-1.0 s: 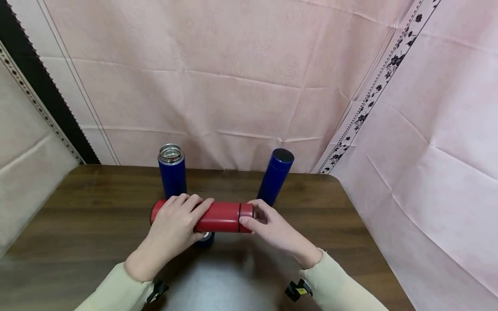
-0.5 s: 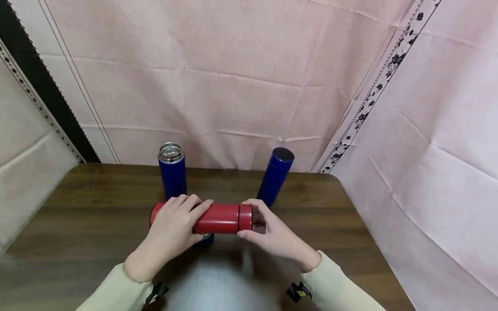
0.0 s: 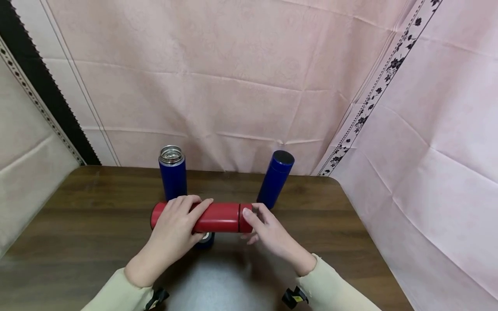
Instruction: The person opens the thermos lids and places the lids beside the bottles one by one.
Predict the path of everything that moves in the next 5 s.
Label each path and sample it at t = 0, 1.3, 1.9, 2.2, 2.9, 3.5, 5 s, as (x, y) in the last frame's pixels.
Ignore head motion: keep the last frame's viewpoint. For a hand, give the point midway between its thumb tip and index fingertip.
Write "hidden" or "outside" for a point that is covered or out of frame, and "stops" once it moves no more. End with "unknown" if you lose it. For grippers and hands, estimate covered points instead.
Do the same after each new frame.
right hand: (242, 211) (236, 223) (236, 220) (242, 214) (238, 220) stops

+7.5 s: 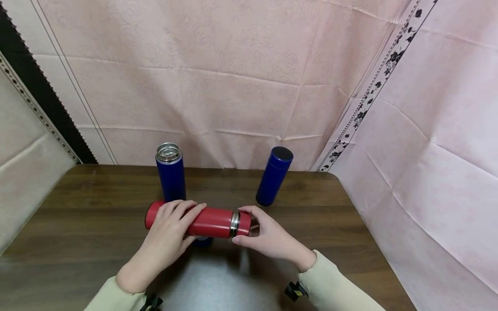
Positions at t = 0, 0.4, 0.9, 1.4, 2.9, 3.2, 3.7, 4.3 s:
red thermos bottle: (191, 219) (189, 219) (190, 215) (204, 200) (212, 174) stops
red thermos lid: (244, 225) (246, 223) (251, 221) (251, 219) (233, 222) stops
left hand: (201, 222) (197, 220) (195, 216) (207, 202) (212, 174) stops
right hand: (235, 224) (237, 224) (243, 220) (243, 217) (228, 220) stops

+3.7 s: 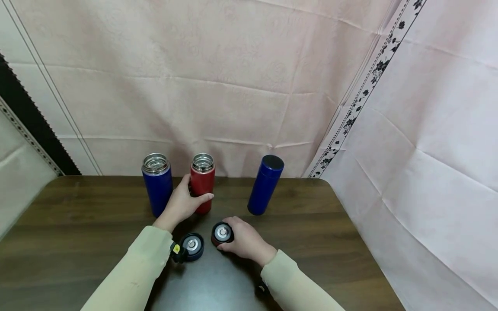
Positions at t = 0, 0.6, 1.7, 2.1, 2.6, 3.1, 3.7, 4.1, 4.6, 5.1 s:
slim blue thermos bottle: (264, 188) (264, 188) (264, 188) (264, 188) (264, 188) (264, 188) (264, 188) (264, 188) (265, 195) (267, 201)
blue thermos lid: (272, 166) (272, 166) (272, 166) (272, 166) (272, 166) (272, 166) (272, 166) (272, 166) (271, 177) (277, 187)
left hand: (202, 185) (202, 184) (199, 186) (194, 197) (207, 203) (228, 197) (252, 192) (258, 190) (258, 196) (260, 204)
right hand: (219, 235) (219, 234) (232, 225) (252, 218) (265, 206) (275, 194) (277, 170) (271, 165) (265, 176) (271, 186)

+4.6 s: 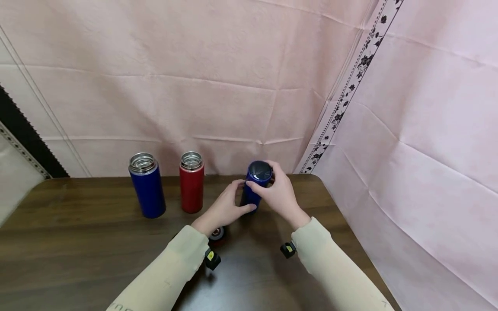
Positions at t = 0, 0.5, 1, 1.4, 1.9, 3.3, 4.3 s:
slim blue thermos bottle: (254, 191) (256, 197) (238, 205) (209, 222) (194, 226) (192, 227) (174, 233)
blue thermos lid: (260, 173) (266, 183) (258, 183) (233, 194) (220, 202) (237, 221) (221, 224)
left hand: (248, 193) (250, 200) (241, 206) (221, 217) (203, 222) (210, 226) (195, 232)
right hand: (254, 172) (259, 182) (252, 184) (227, 193) (213, 202) (228, 219) (212, 223)

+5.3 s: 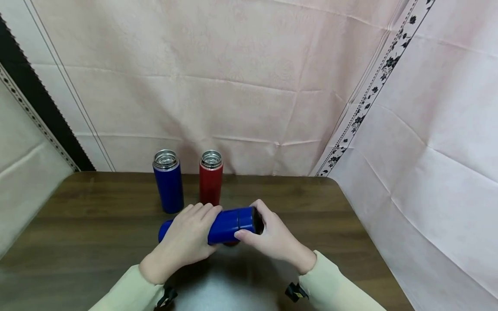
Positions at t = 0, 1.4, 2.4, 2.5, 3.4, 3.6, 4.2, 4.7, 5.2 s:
slim blue thermos bottle: (200, 229) (201, 229) (195, 230) (193, 230) (195, 226) (194, 227) (192, 228) (193, 229) (188, 228)
left hand: (220, 229) (220, 229) (215, 231) (213, 230) (215, 224) (215, 226) (214, 228) (215, 230) (210, 227)

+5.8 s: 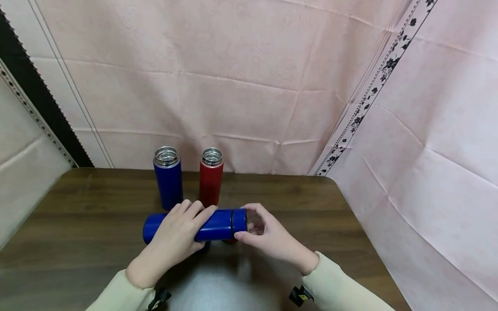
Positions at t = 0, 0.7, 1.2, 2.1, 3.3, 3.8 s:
right hand: (237, 222) (238, 221) (239, 221) (239, 227) (238, 227) (234, 232)

